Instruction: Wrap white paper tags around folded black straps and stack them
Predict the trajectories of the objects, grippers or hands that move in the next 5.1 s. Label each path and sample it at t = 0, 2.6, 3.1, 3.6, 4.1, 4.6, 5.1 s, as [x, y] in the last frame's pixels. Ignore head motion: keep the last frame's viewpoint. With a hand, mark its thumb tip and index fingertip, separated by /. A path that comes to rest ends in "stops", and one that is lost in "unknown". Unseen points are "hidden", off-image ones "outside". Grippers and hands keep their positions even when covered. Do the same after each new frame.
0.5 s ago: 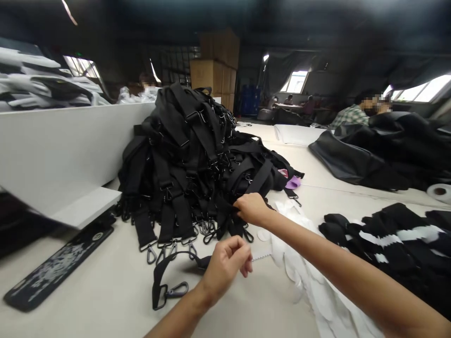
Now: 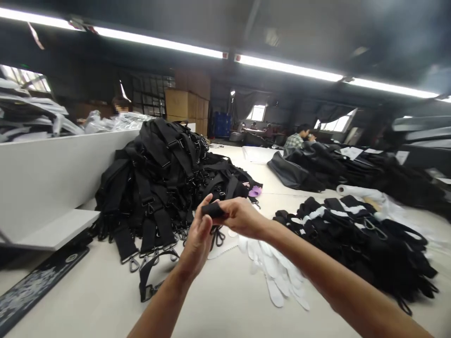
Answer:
black strap with metal hooks: [214, 210] [183, 276] outside outside [211, 285] [267, 293] outside
right hand: [212, 225]/[219, 226] outside outside outside outside outside outside

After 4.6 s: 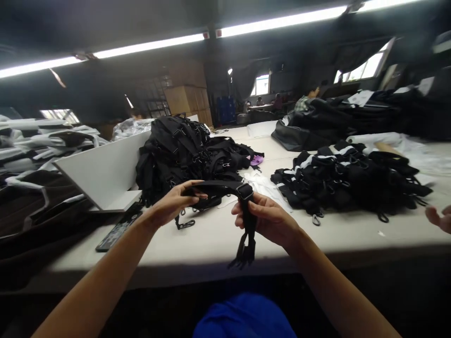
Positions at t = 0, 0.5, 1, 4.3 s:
black strap with metal hooks: [229, 191] [271, 236] [272, 259] [253, 247]
left hand: [202, 200]/[205, 182] [272, 247]/[272, 249] [262, 244]/[277, 253] [246, 254]/[228, 232]
right hand: [248, 205]/[240, 204] [273, 235]/[263, 221] [273, 254]/[265, 251] [251, 239]/[251, 248]

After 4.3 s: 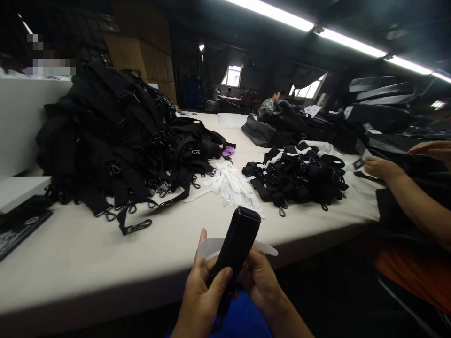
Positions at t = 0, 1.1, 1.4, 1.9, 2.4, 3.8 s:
black strap with metal hooks: [233, 250] [228, 279] [230, 317] outside outside outside
white serrated paper tag: [254, 247] [237, 297] [236, 305] [234, 327] [232, 330] [227, 318]
left hand: [228, 262]/[200, 234] [229, 288]/[229, 274] [244, 318]/[247, 311] [232, 337]/[235, 332] [227, 312]/[227, 317] [230, 309]/[225, 319]
right hand: [234, 241]/[231, 251] [250, 319]/[241, 318] [246, 314]/[237, 315] [234, 318]/[236, 330] [232, 327]/[231, 330] [231, 313]/[235, 331]

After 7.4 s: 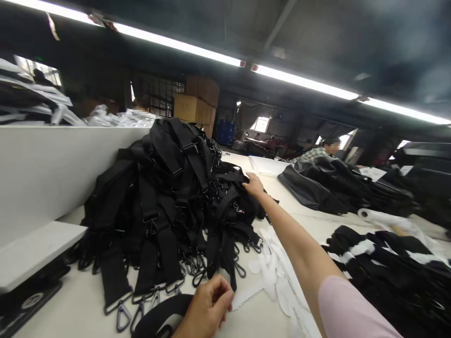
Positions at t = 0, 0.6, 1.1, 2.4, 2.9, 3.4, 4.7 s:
black strap with metal hooks: [240, 179] [239, 171] [299, 134] hidden hidden hidden hidden
right hand: [242, 183]/[244, 175] [239, 168]/[240, 168] [344, 59]/[343, 61] unknown

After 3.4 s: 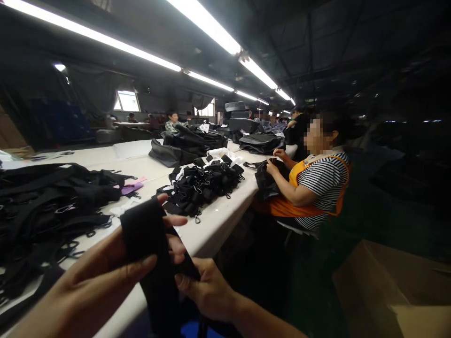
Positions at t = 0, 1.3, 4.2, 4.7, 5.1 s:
black strap with metal hooks: [154, 253] [177, 228] hidden hidden hidden
right hand: [177, 270]/[176, 278] [193, 259]/[182, 264] [151, 208]/[156, 206] [153, 195]/[156, 198] [154, 201]/[161, 204]

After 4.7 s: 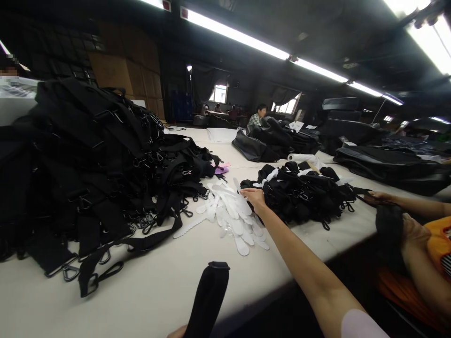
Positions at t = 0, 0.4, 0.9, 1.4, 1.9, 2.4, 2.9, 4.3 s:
black strap with metal hooks: hidden hidden [264, 323] outside outside outside outside outside
white serrated paper tag: [241, 192] [267, 206] [279, 323] outside outside outside outside outside
right hand: [243, 188]/[243, 192] [268, 206]/[270, 210] [281, 336]/[284, 336] outside outside outside outside outside

